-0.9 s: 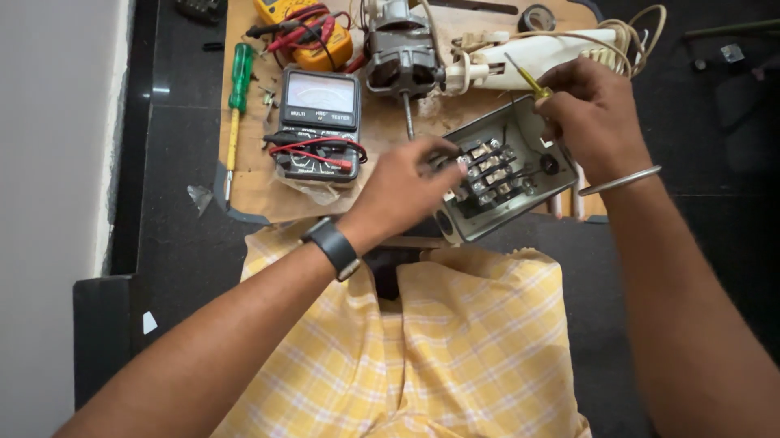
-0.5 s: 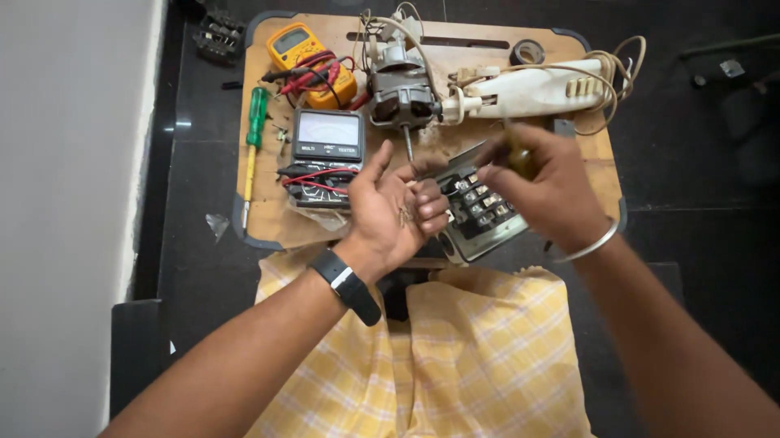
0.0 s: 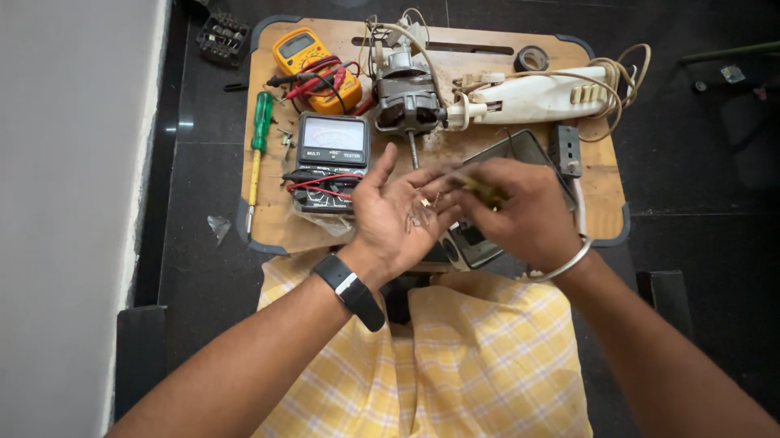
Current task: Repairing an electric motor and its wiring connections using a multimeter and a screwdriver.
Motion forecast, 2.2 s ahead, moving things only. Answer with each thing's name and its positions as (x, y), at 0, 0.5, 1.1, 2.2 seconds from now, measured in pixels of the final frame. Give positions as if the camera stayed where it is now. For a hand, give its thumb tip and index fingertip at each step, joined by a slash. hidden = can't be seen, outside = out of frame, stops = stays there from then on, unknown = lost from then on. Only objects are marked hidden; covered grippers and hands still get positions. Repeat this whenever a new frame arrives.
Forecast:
small yellow tester screwdriver: (478, 189) (470, 193) (549, 130) (470, 190)
left hand: (386, 144)/(456, 162) (386, 142)/(462, 165) (413, 164)/(447, 172) (430, 181)/(458, 170)
right hand: (463, 193)/(463, 179) (448, 208)/(444, 189) (508, 150)/(503, 150) (444, 210)/(456, 186)

